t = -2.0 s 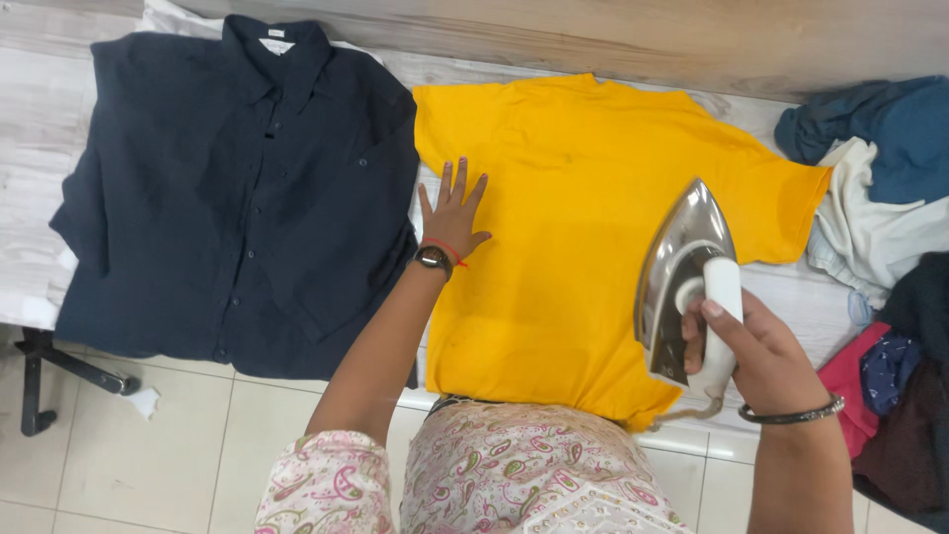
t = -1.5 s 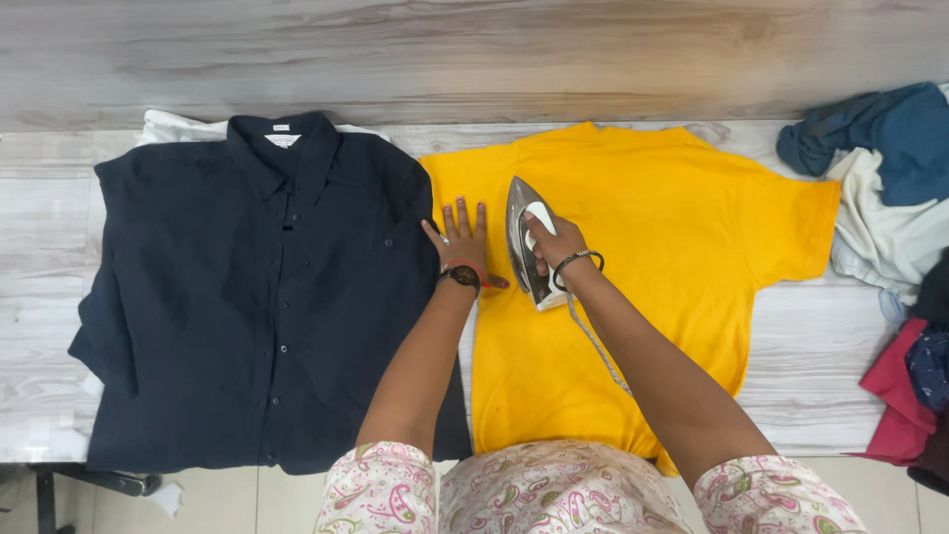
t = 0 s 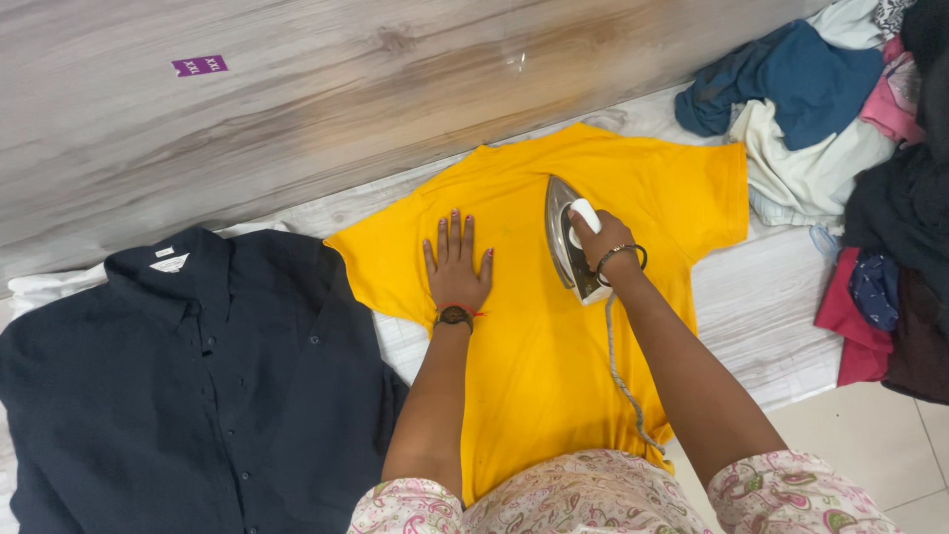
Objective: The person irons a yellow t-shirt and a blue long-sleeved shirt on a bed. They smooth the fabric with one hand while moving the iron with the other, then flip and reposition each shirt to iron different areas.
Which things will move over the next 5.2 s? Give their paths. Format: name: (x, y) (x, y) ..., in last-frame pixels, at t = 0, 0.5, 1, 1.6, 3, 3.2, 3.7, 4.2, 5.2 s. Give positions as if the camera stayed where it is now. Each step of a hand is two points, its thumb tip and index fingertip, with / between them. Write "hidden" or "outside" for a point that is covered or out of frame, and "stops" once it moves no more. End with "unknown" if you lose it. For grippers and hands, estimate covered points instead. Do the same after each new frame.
clothes iron: (575, 237) (643, 232) (671, 226) (748, 234) (691, 289) (624, 348) (627, 330) (609, 270) (575, 361)
yellow t-shirt: (537, 304) (559, 307) (569, 304) (576, 310) (566, 304) (557, 291) (560, 296) (578, 254) (580, 258)
left hand: (489, 252)/(469, 217) (486, 253)/(469, 218) (487, 253)/(472, 217) (487, 252)/(470, 216) (554, 287)/(533, 226) (515, 373)/(495, 332) (509, 367)/(485, 325) (508, 277)/(506, 246) (502, 311)/(488, 275)
right hand: (570, 214)/(585, 234) (647, 203)/(656, 229) (675, 198)/(686, 223) (756, 205)/(759, 229) (688, 271)/(701, 285) (619, 349)/(645, 332) (628, 318)/(647, 318) (599, 253)/(616, 250) (577, 353)/(581, 364)

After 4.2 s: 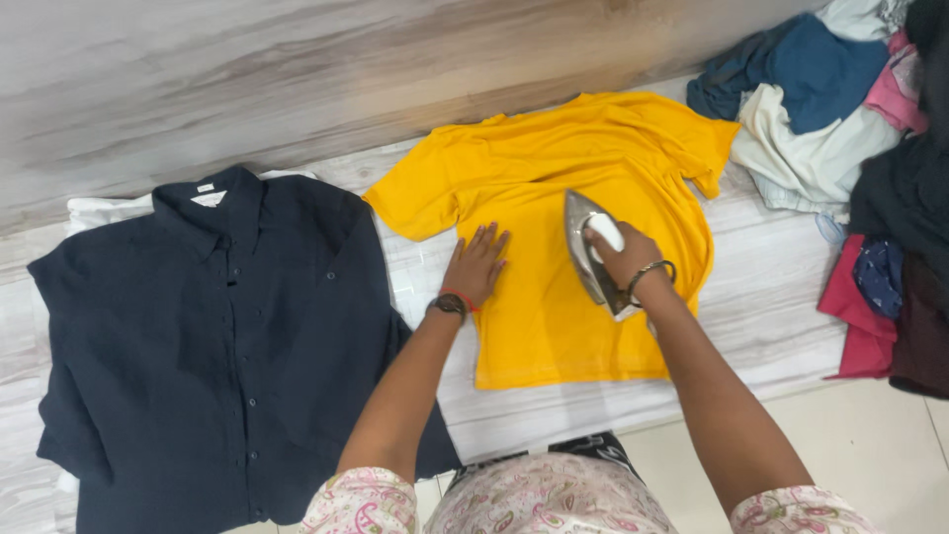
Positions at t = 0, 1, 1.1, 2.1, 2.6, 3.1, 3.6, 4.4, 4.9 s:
clothes iron: (598, 252) (556, 335) (549, 303) (604, 298) (640, 282) (700, 300) (751, 315) (610, 351) (735, 324)
yellow t-shirt: (571, 237) (572, 241) (569, 247) (565, 260) (565, 259) (565, 247) (567, 248) (566, 246) (569, 253)
left hand: (501, 255)/(502, 226) (492, 287)/(481, 251) (493, 315)/(477, 277) (507, 284)/(498, 250) (594, 310)/(582, 268) (611, 350)/(586, 274) (608, 349)/(583, 280) (516, 408)/(470, 343) (519, 408)/(472, 343)
right hand: (588, 234)/(607, 234) (558, 326)/(563, 340) (541, 297)/(549, 308) (605, 281)/(615, 299) (640, 259)/(650, 275) (705, 275)/(713, 295) (750, 292)/(759, 311) (604, 349)/(618, 332) (730, 303)/(743, 319)

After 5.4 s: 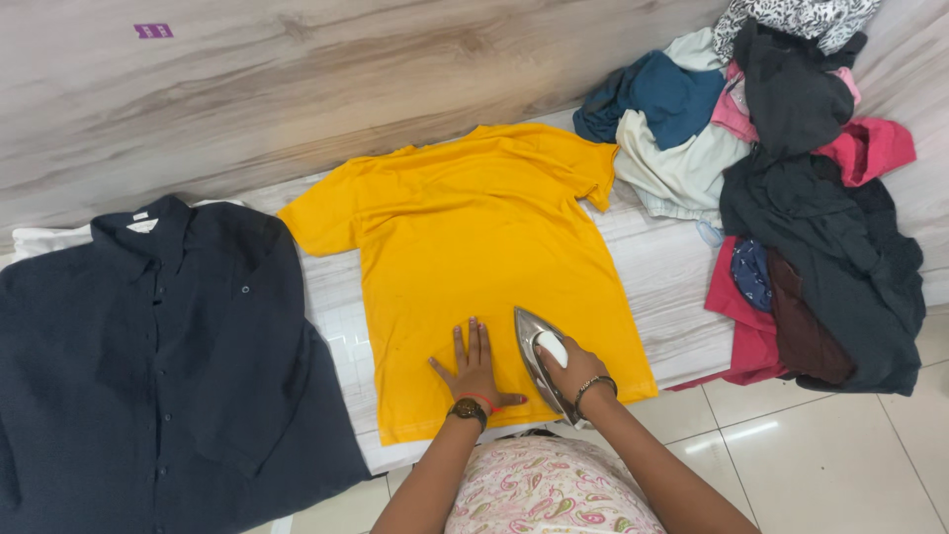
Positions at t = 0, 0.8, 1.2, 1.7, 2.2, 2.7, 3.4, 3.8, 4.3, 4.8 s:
clothes iron: (546, 360) (558, 368) (578, 380) (587, 349) (632, 332) (491, 331) (446, 327) (516, 279) (572, 296) (659, 282)
yellow t-shirt: (486, 279) (486, 284) (491, 284) (486, 282) (482, 280) (475, 278) (467, 281) (469, 294) (471, 287) (454, 297)
right hand: (536, 349)/(558, 343) (549, 358)/(567, 352) (567, 369)/(586, 361) (576, 332)/(596, 337) (632, 311)/(644, 331) (483, 331)/(501, 308) (434, 314)/(453, 300) (508, 259)/(531, 263) (566, 274)/(591, 275) (698, 257)/(676, 271)

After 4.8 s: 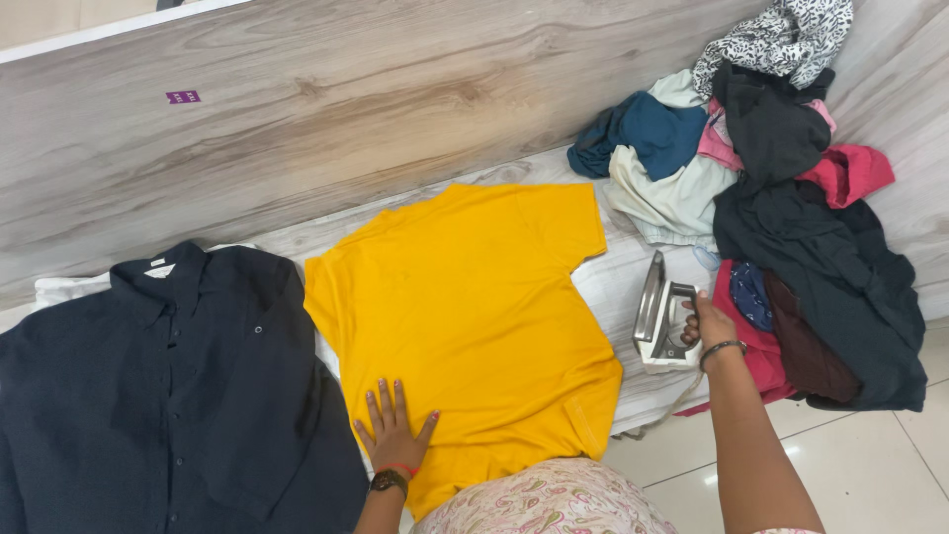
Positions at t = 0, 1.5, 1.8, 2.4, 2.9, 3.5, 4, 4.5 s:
yellow t-shirt: (467, 334) (449, 339) (439, 348) (454, 358) (424, 369) (480, 409) (452, 418) (521, 400)
left hand: (436, 415)/(396, 382) (507, 385)/(492, 363) (533, 374)/(510, 356) (496, 393)/(494, 396) (519, 363)/(511, 353) (567, 470)/(579, 466) (373, 448)/(386, 409) (354, 386)/(359, 347)
right hand: (703, 290)/(683, 304) (566, 366)/(583, 340) (530, 410)/(528, 387) (580, 370)/(592, 333) (521, 422)/(516, 410) (535, 398)/(521, 390) (603, 376)/(592, 357) (720, 305)/(710, 305)

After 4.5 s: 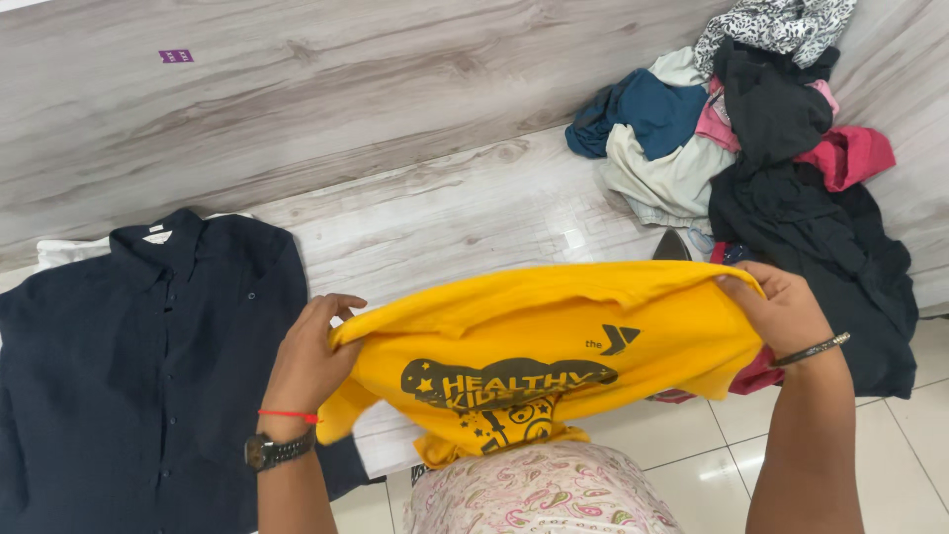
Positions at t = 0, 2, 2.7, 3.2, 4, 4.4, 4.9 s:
yellow t-shirt: (519, 363) outside (140, 413) (88, 409) outside (59, 394) (113, 408)
right hand: (724, 281)/(713, 280) (280, 315)/(291, 323) (213, 325)/(227, 336) (197, 309)/(208, 300) (333, 303)/(335, 276) (442, 340)/(446, 312) (583, 258)/(585, 244)

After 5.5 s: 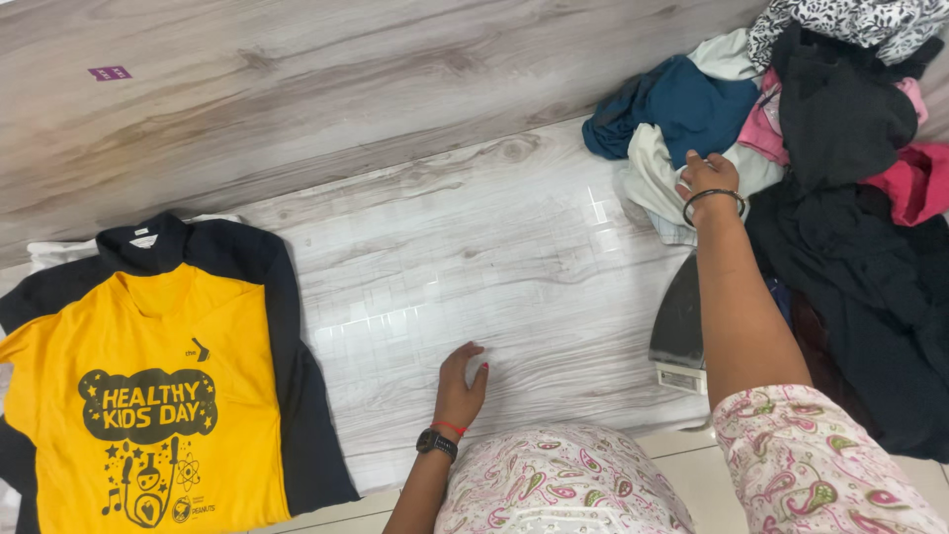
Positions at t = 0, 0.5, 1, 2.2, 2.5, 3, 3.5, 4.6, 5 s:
blue long-sleeved shirt: (685, 110) (577, 182) (519, 339) (487, 330) (505, 328) (493, 281) (477, 333) (479, 434) (462, 280)
left hand: (482, 366)/(478, 349) (466, 306)/(498, 307) (505, 326)/(521, 309) (475, 352)/(472, 319) (452, 369)/(426, 344) (194, 354)/(193, 342) (225, 426)/(228, 413) outside/(208, 521) (235, 213)/(234, 208)
right hand: (692, 154)/(704, 154) (564, 279)/(564, 272) (577, 302)/(555, 312) (525, 370)/(516, 324) (595, 307)/(577, 289) (739, 255)/(737, 243) (682, 289)/(680, 278) (742, 419)/(737, 418) (564, 141)/(569, 131)

